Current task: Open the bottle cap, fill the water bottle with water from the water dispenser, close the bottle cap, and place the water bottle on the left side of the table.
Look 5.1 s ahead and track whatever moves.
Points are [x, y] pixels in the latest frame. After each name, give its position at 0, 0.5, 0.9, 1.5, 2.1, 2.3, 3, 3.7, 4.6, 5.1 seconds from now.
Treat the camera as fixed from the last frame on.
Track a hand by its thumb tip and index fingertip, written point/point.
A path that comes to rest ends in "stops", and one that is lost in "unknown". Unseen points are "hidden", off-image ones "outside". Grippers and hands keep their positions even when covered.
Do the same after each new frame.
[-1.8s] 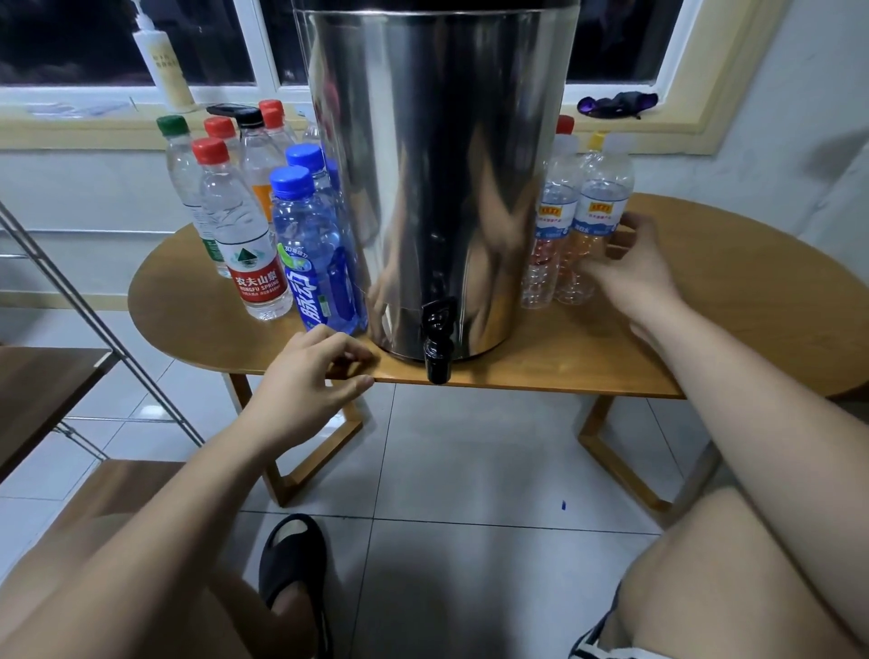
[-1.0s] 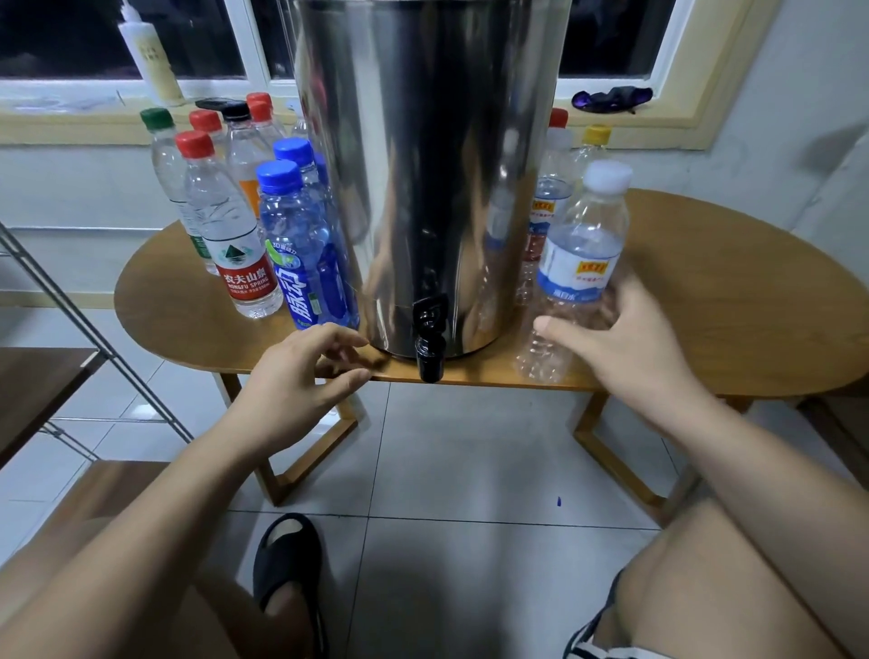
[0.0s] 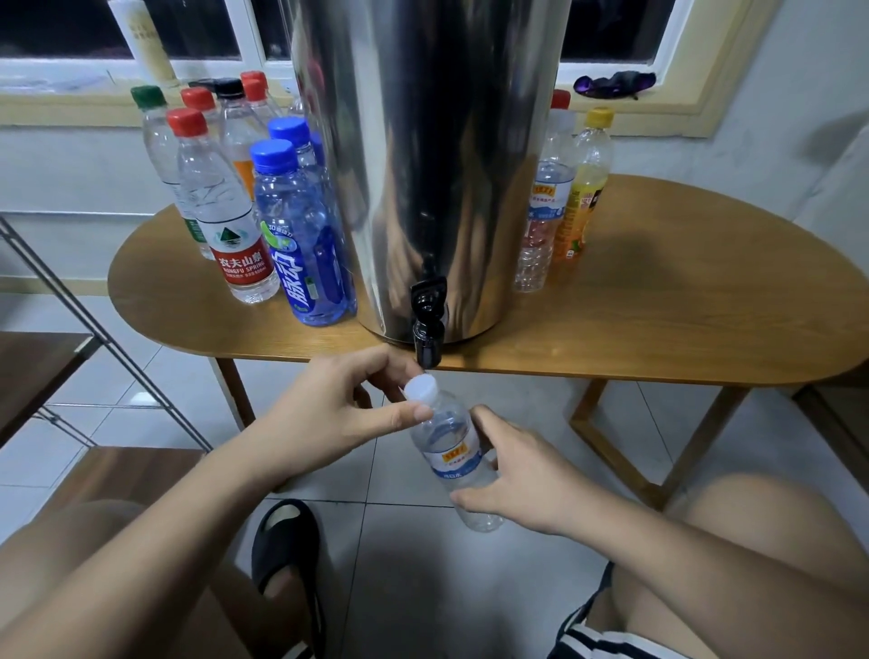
small clear bottle with blue and white label: [455, 455] [461, 471] [462, 464] [460, 455] [455, 455] [455, 449] [451, 440] [445, 434] stops
white bottle cap: [422, 390] [427, 417] [425, 410] [420, 408] [374, 356] [341, 340] [344, 344] hidden hidden hidden
left hand: [420, 409]/[418, 388] [418, 435]/[442, 409] [429, 429]/[423, 408] [440, 432]/[423, 396] [394, 370]/[374, 359] [365, 353]/[345, 331] [395, 336]/[385, 298] [430, 345]/[425, 294] stops
right hand: [449, 493]/[457, 439] [436, 479]/[441, 415] [434, 478]/[443, 410] [429, 473]/[440, 403] [426, 470]/[439, 399] [427, 461]/[444, 394] [422, 446]/[444, 383] [418, 440]/[440, 379] stops

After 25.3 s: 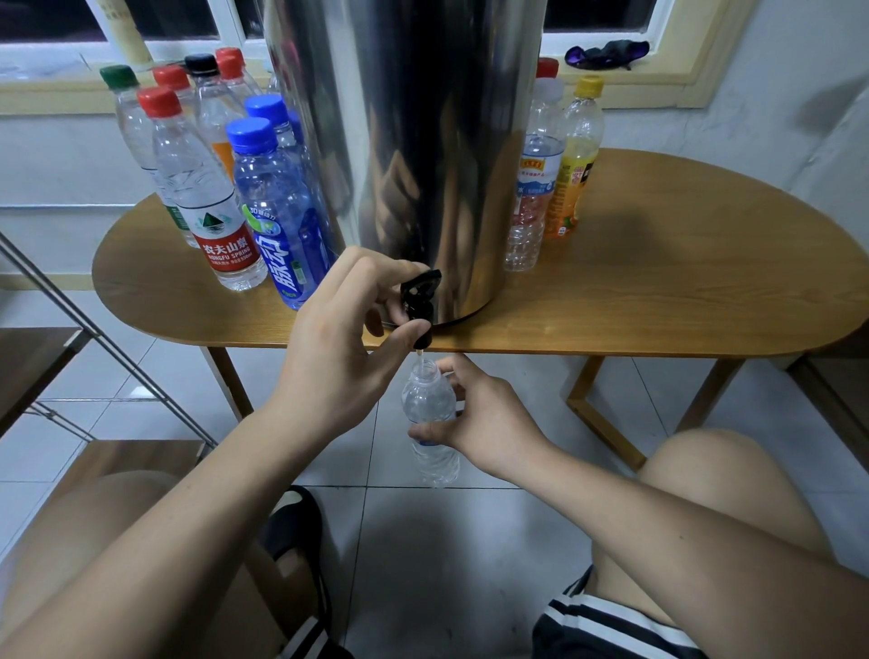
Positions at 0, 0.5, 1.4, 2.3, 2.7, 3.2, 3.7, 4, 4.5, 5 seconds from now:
small clear bottle with blue and white label: [432, 417] [432, 417] [432, 418] [432, 419] [432, 421] [433, 426] [433, 432] [427, 441] [430, 447] [434, 442]
white bottle cap: hidden hidden hidden [335, 326] [335, 326] [340, 332] [417, 385] [415, 389] [412, 397] [419, 391]
left hand: [417, 322]/[417, 272] [417, 322]/[417, 272] [418, 323]/[415, 271] [392, 311]/[377, 254] [349, 326]/[340, 301] [352, 335]/[353, 325] [425, 398]/[414, 378] [433, 403]/[412, 384] [423, 416]/[429, 391] [423, 401]/[436, 387]
right hand: [408, 433]/[430, 378] [409, 435]/[430, 379] [408, 435]/[430, 378] [407, 434]/[433, 377] [408, 434]/[434, 379] [410, 439]/[432, 381] [409, 448]/[433, 392] [406, 456]/[426, 402] [403, 458]/[423, 401] [407, 451]/[429, 397]

